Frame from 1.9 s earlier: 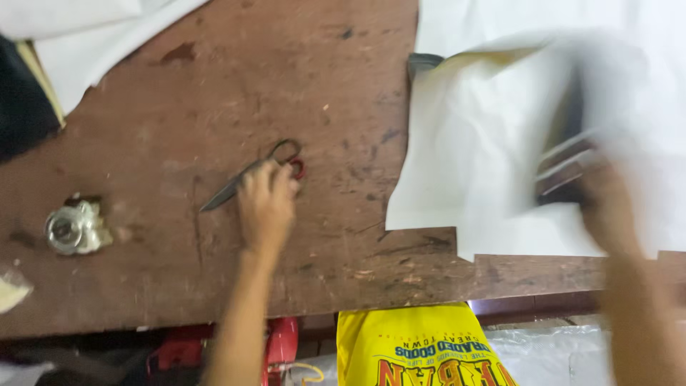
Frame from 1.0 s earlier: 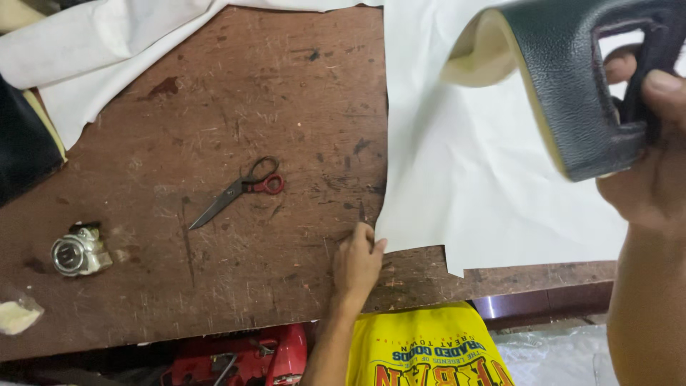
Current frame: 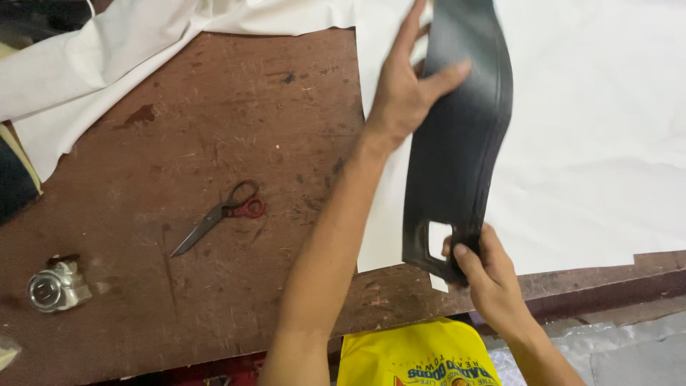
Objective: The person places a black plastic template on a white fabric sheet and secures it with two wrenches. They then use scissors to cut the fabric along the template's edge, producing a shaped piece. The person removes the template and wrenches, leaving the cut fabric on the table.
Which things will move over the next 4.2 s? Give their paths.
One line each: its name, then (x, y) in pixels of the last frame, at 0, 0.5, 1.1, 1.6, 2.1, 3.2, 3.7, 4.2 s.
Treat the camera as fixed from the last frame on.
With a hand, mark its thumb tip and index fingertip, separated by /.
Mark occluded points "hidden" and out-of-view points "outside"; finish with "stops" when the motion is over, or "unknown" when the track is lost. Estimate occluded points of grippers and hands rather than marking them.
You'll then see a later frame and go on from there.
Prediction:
black template with rectangular cutout: (461, 123) (405, 141) (405, 136) (409, 143) (413, 146) (405, 143) (408, 146) (404, 140)
left hand: (462, 76)/(434, 7) (394, 124)/(377, 88) (392, 114)/(377, 83) (392, 116)/(381, 91) (415, 133)/(399, 97) unknown
right hand: (462, 249)/(455, 230) (434, 250)/(442, 226) (437, 243)/(446, 218) (442, 246)/(447, 222) (442, 235)/(442, 216) (393, 246)/(399, 211) (395, 256)/(400, 222) (397, 253)/(404, 219)

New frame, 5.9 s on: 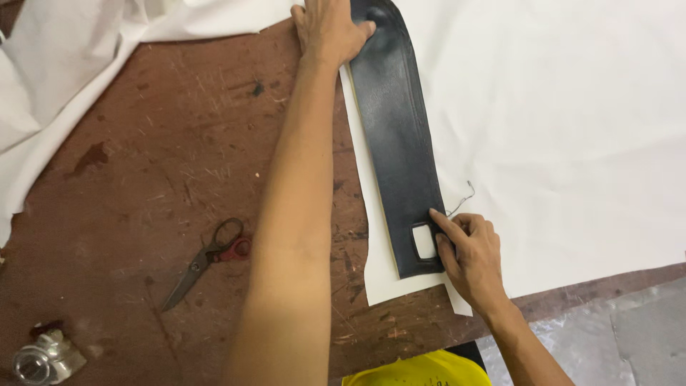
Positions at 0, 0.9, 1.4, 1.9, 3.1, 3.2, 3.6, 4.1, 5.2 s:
black template with rectangular cutout: (393, 134) (393, 121) (374, 136) (374, 136) (374, 136) (374, 136) (374, 136) hidden hidden
left hand: (371, 29)/outside outside (261, 128)/(220, 98) (143, 302)/(129, 298) (407, 249)/(379, 235) (404, 246)/(377, 235) (392, 238)/(374, 227) (390, 343)/(378, 332) outside
right hand: (440, 239)/(434, 214) (468, 231)/(463, 211) (447, 126)/(463, 98) (360, 81)/(364, 56) (382, 126)/(371, 88) (378, 123)/(368, 84) (372, 116)/(359, 77) unknown

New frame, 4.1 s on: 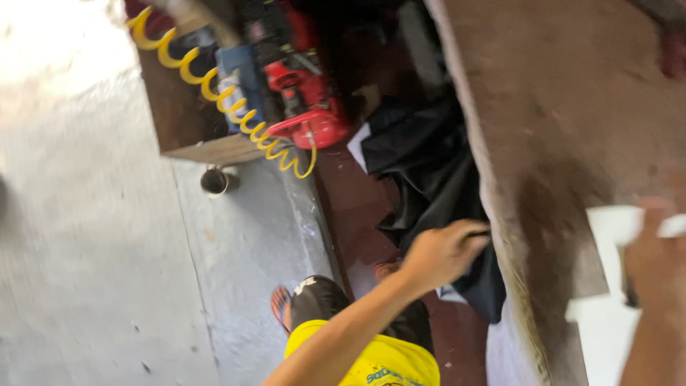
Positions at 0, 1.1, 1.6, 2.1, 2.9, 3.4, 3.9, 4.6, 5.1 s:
large open-end wrench: hidden hidden hidden hidden hidden hidden (237, 110) (248, 114) (247, 119)
left hand: (476, 243)/(477, 230) (157, 127)/(164, 128) (164, 104)/(161, 102) (172, 117)/(168, 112) (170, 117)/(166, 112) stops

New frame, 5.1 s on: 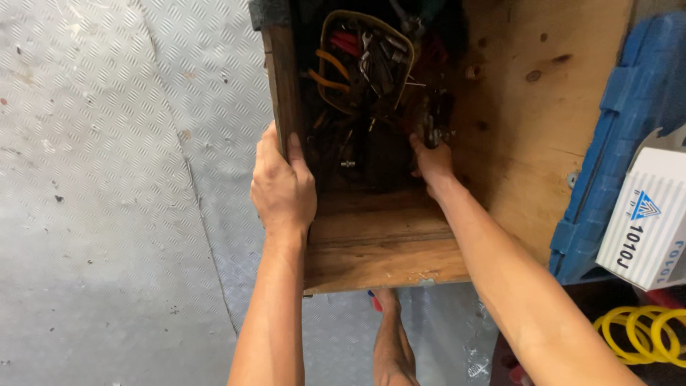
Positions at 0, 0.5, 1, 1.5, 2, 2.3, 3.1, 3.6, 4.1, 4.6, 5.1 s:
small open-end wrench: hidden hidden hidden hidden hidden hidden hidden hidden (415, 97) (453, 184) (522, 367)
large open-end wrench: (432, 139) (392, 141) (351, 143) (349, 139) (363, 147) (425, 140) (385, 119) (403, 114) (424, 109) (486, 221) outside
large dark open-end wrench: hidden hidden hidden hidden hidden hidden hidden hidden hidden (476, 215) outside
left hand: (292, 136)/(283, 117) (295, 140)/(283, 120) (296, 143)/(285, 120) (295, 144)/(286, 122) (292, 139)/(283, 120) (290, 138)/(282, 118) (290, 144)/(281, 123) (289, 145)/(279, 124) (290, 143)/(281, 123) (294, 118)/(273, 98) (431, 324)/(439, 296)
right hand: (406, 132)/(410, 136) (371, 133)/(372, 125) (332, 143)/(342, 100) (327, 144)/(331, 115) (347, 143)/(348, 149) (397, 138)/(400, 145) (367, 119)/(368, 114) (369, 113)/(373, 97) (404, 104)/(408, 98) (461, 198)/(457, 198) outside/(534, 384)

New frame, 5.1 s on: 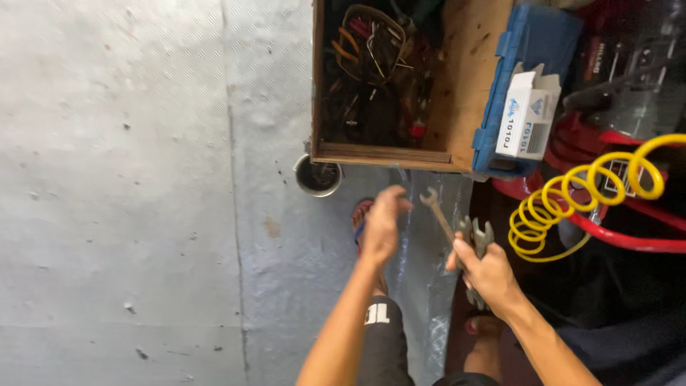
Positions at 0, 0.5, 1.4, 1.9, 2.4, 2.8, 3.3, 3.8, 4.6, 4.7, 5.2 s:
small open-end wrench: (447, 229) (551, 308) outside outside outside outside outside outside outside outside outside
large open-end wrench: (479, 263) (584, 379) outside outside outside outside outside outside outside outside outside
large dark open-end wrench: (468, 257) (566, 361) outside outside outside outside outside outside outside outside outside
left hand: (390, 191)/(400, 187) (552, 271)/(556, 260) outside outside outside outside outside outside outside outside outside
right hand: (460, 243)/(454, 243) (545, 328)/(530, 324) outside outside outside outside outside outside outside outside outside

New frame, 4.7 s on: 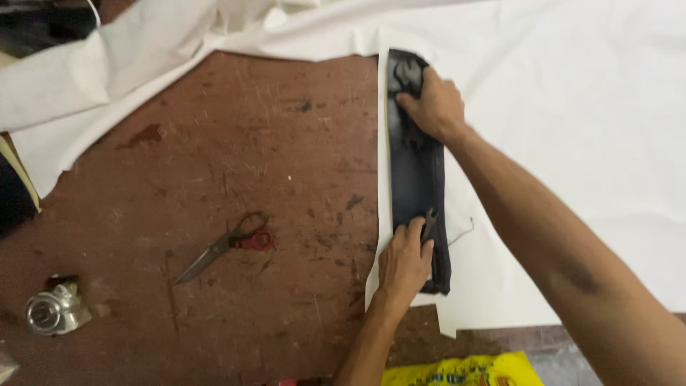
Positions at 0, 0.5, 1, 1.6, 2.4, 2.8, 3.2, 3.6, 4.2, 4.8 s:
small open-end wrench: (427, 232) (428, 235) (420, 243) (408, 243) stops
large open-end wrench: (412, 113) (410, 107) (449, 157) (440, 244) stops
large dark open-end wrench: (406, 102) (407, 97) (413, 140) stops
left hand: (431, 243)/(420, 220) (431, 250)/(421, 225) (424, 242)/(412, 221) (409, 244)/(399, 224) (408, 242)/(396, 220) (410, 247)/(396, 219) (419, 267)/(402, 237) (427, 291)/(450, 269) (409, 285)/(444, 270) (429, 292)/(441, 271)
right hand: (399, 96)/(421, 84) (396, 89)/(418, 81) (440, 132)/(431, 136) (442, 241)/(447, 208) (433, 236)/(439, 223) (427, 239)/(442, 228) (451, 252)/(458, 251) (445, 300)/(455, 291) (444, 296)/(451, 295) (447, 297)/(444, 293)

